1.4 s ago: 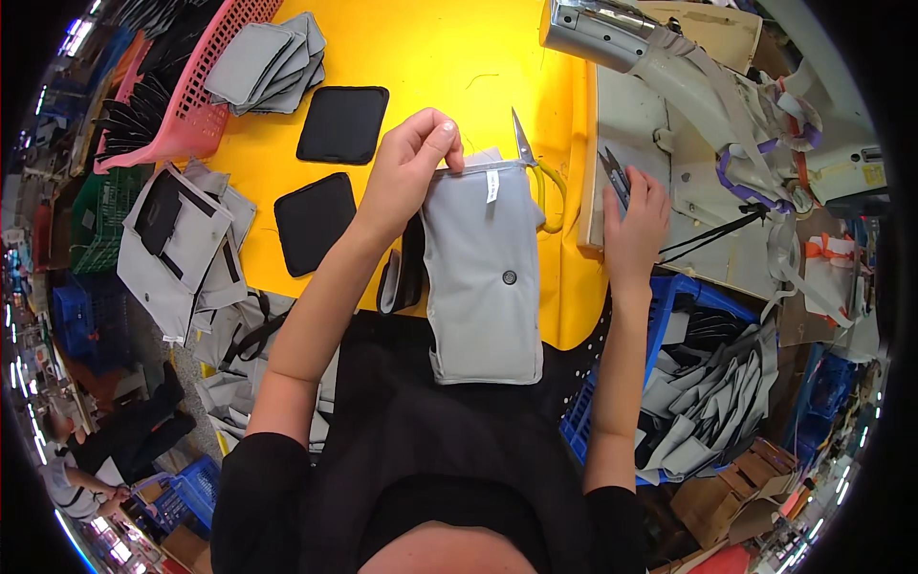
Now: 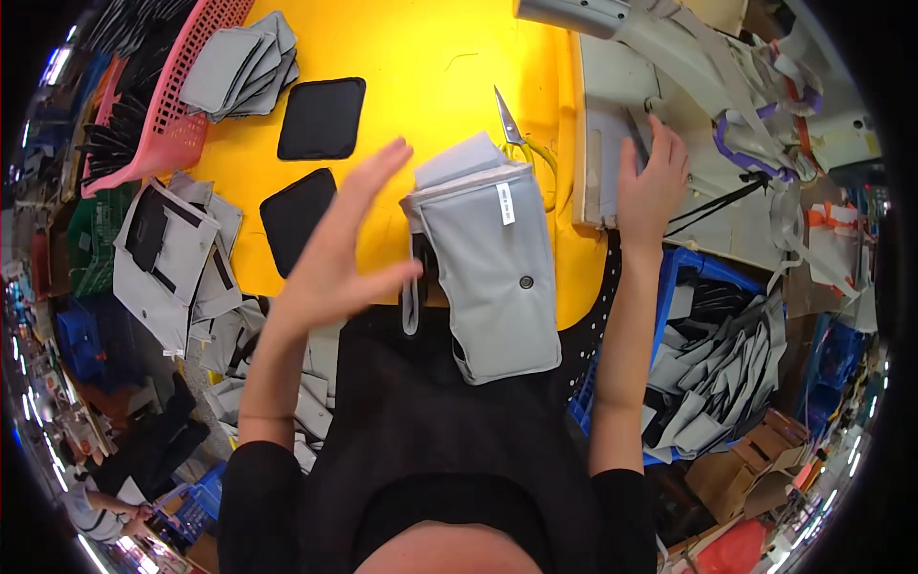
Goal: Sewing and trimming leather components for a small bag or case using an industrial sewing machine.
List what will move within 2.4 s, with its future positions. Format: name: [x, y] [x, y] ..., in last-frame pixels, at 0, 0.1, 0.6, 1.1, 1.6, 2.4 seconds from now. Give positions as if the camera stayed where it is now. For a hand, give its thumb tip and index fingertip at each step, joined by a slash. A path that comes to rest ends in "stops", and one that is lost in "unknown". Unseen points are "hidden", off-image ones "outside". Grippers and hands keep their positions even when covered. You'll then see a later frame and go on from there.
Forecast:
gray fabric pouch with black flap: [488, 270] [488, 270] [501, 285] [530, 295] [502, 297] [507, 295]
left hand: [401, 241]/[419, 160] [425, 259]/[438, 184] [462, 243]/[482, 154] [458, 256]/[509, 214] [479, 230]/[475, 197] [496, 215]/[497, 187]
right hand: [636, 137]/[653, 126] [602, 178]/[611, 145] [521, 230]/[512, 164] [535, 248]/[543, 180] [529, 247]/[533, 217] [538, 271]/[526, 244]

